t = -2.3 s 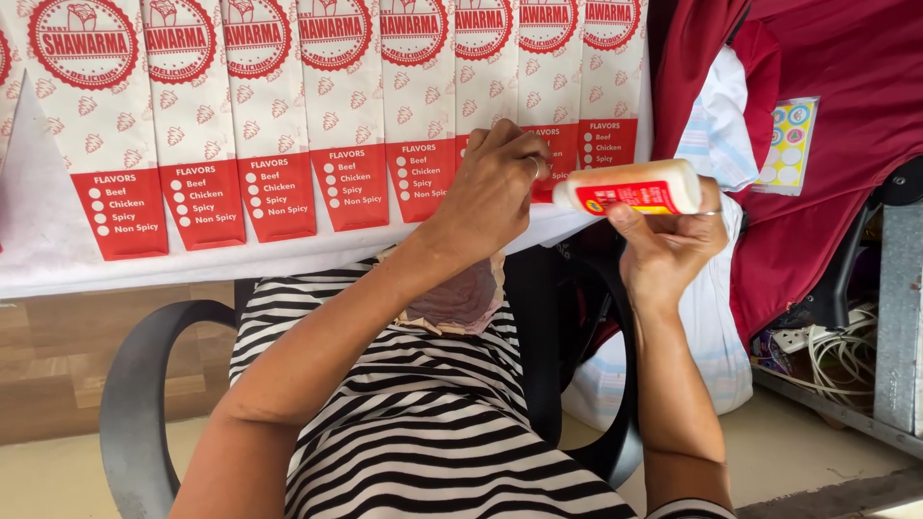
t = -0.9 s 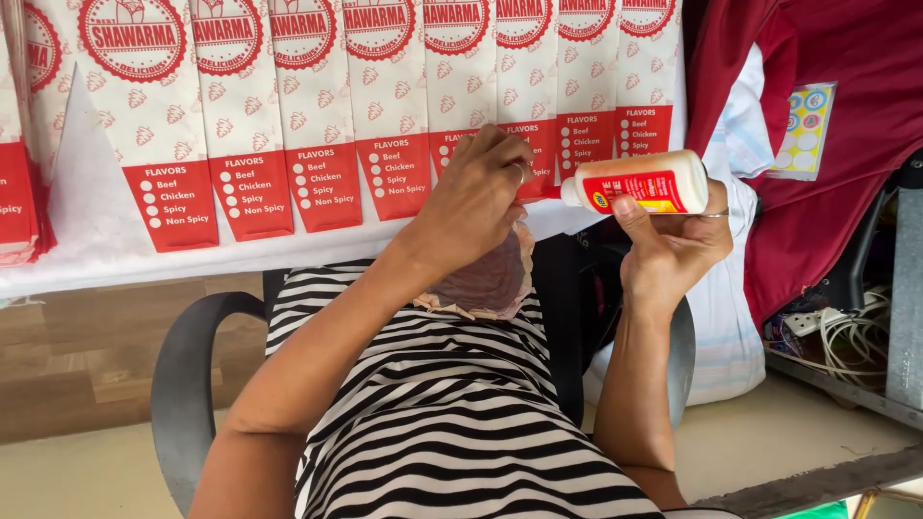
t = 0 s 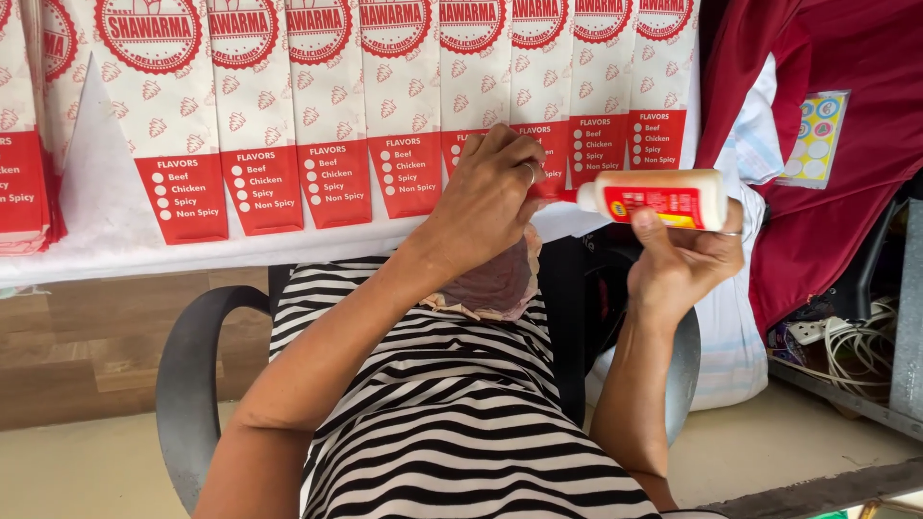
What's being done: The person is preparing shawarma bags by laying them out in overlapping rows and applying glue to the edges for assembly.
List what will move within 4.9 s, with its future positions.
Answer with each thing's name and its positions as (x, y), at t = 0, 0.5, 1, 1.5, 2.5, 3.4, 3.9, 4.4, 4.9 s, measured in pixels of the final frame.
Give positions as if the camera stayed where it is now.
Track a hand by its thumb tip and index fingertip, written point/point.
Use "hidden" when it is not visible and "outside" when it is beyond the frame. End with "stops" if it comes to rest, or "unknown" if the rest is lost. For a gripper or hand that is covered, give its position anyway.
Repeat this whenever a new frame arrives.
white glue bottle with red label: (652, 199) (661, 205) (612, 199) (613, 197) (557, 198) (587, 199) (522, 193) (508, 197) (469, 198)
left hand: (536, 200)/(536, 179) (537, 196)/(537, 177) (521, 184)/(537, 177) (515, 182)/(538, 177) (465, 224)/(474, 189) (450, 185)/(476, 189) (403, 216)/(404, 199) (400, 231)/(402, 199) (388, 197)/(404, 193)
right hand: (639, 208)/(688, 202) (655, 211)/(695, 200) (598, 210)/(647, 201) (605, 204)/(654, 196) (544, 218)/(591, 196) (576, 210)/(621, 194) (512, 214)/(557, 187) (494, 216)/(538, 189) (453, 217)/(499, 190)

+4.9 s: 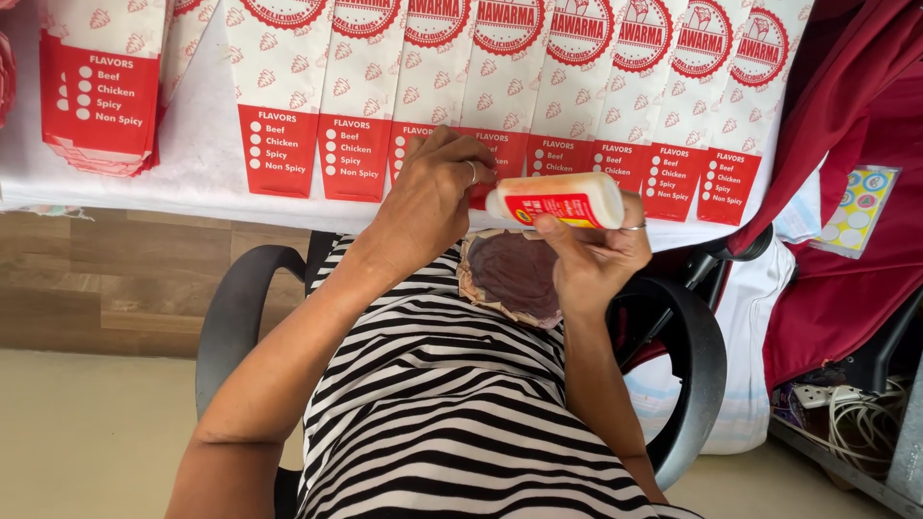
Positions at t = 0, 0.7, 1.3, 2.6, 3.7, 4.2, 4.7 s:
white glue bottle with red label: (555, 202) (533, 194) (521, 196) (429, 181) (418, 180) (377, 168) (304, 158)
left hand: (474, 187)/(493, 186) (413, 201)/(419, 188) (414, 207)/(420, 185) (339, 212)/(341, 181) (320, 175)/(343, 178) (262, 199)/(253, 170) (263, 212)/(247, 167)
right hand: (537, 218)/(587, 200) (521, 209)/(567, 188) (505, 215)/(550, 189) (420, 209)/(460, 175) (407, 205)/(449, 170) (372, 197)/(410, 160) (326, 191)/(358, 147)

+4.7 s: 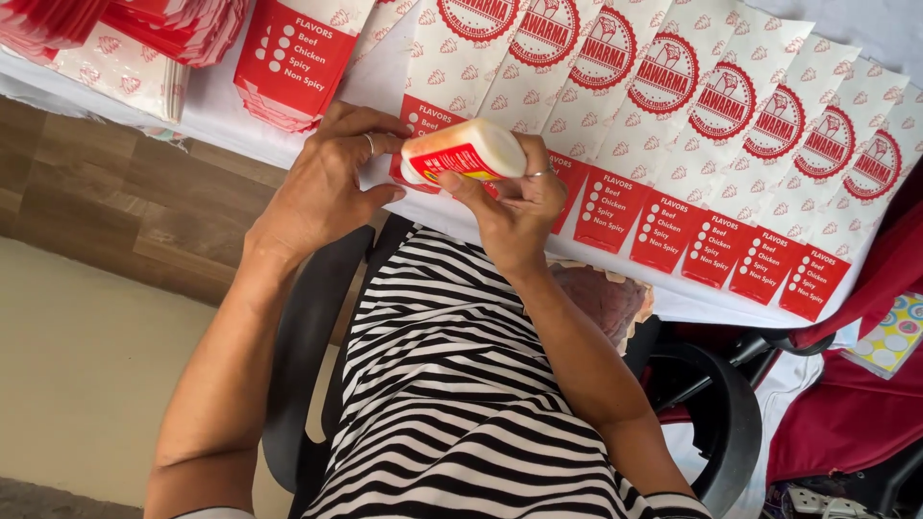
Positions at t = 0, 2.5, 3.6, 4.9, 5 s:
red and white shawarma bag: (852, 209) (852, 209) (857, 220) (868, 226) (868, 226)
left hand: (406, 193)/(411, 149) (791, 272)/(783, 281) (810, 310)/(798, 302) (808, 322)/(843, 310) (784, 312)/(812, 298)
right hand: (472, 189)/(513, 157) outside (862, 320)/(860, 319) (879, 315)/(896, 308) (832, 315)/(860, 304)

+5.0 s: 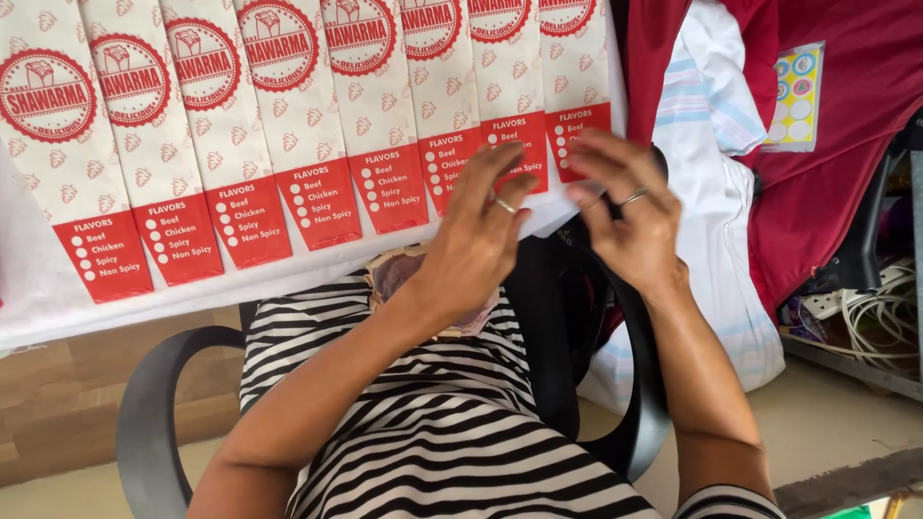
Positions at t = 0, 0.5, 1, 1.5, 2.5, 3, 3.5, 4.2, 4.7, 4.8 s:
left hand: (530, 204)/(536, 177) (512, 205)/(510, 198) (508, 185)/(502, 179) (519, 183)/(509, 167) (447, 220)/(445, 215) (449, 207)/(436, 216) (441, 207)/(439, 212) (393, 232)/(390, 218) (374, 233)/(375, 233) (375, 228)/(374, 233)
right hand: (564, 182)/(570, 159) (543, 193)/(543, 189) (540, 174)/(553, 177) (541, 169)/(548, 166) (479, 211)/(477, 204) (476, 195)/(489, 202) (478, 186)/(485, 187) (409, 224)/(401, 202) (409, 219)/(408, 220) (407, 214)/(410, 217)

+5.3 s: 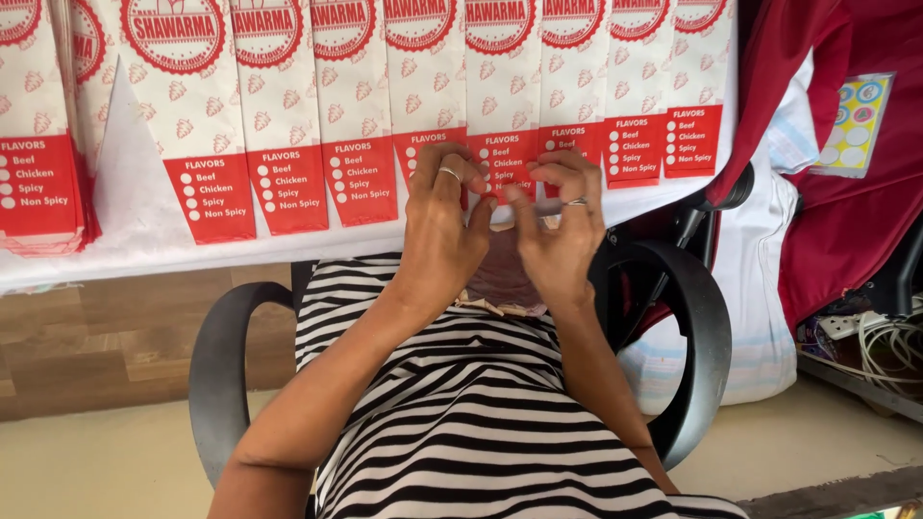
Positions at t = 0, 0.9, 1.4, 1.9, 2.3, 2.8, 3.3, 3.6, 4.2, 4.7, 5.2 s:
left hand: (485, 196)/(480, 190) (458, 219)/(463, 199) (421, 221)/(419, 217) (420, 201)/(407, 209) (409, 200)/(393, 194) (411, 202)/(413, 189) (346, 226)/(339, 211) (345, 227)/(342, 219) (343, 209)/(327, 208) (358, 204)/(329, 192) (286, 234)/(291, 220)
right hand: (512, 178)/(536, 176) (523, 191)/(512, 178) (450, 216)/(449, 208) (450, 194)/(459, 198) (453, 190)/(458, 183) (457, 195)/(455, 180) (370, 225)/(361, 203) (375, 222)/(376, 216) (359, 202)/(372, 194) (374, 198)/(368, 191) (347, 211)/(326, 198)

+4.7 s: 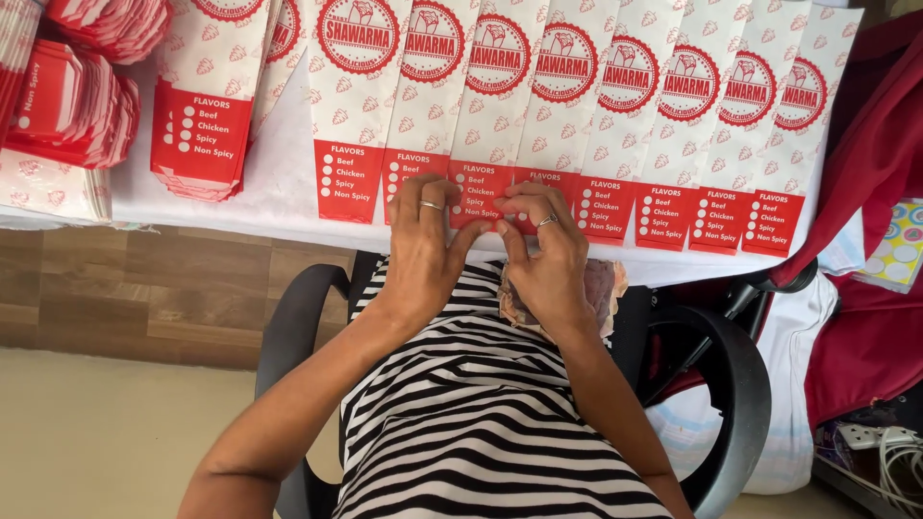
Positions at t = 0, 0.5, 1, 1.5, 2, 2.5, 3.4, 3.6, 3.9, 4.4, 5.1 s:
left hand: (475, 216)/(458, 201) (417, 228)/(429, 217) (387, 227)/(385, 220) (388, 212)/(379, 215) (392, 208)/(382, 198) (368, 213)/(381, 209) (313, 214)/(313, 212) (315, 207)/(311, 210) (313, 201)/(302, 207) (300, 198)/(272, 186) (298, 200)/(265, 183)
right hand: (499, 215)/(500, 208) (474, 221)/(466, 206) (424, 232)/(424, 224) (421, 212)/(430, 212) (423, 211)/(422, 201) (427, 212)/(423, 194) (345, 218)/(353, 216) (348, 210)/(356, 216) (350, 208)/(360, 217) (352, 204)/(352, 200) (357, 209)/(354, 202)

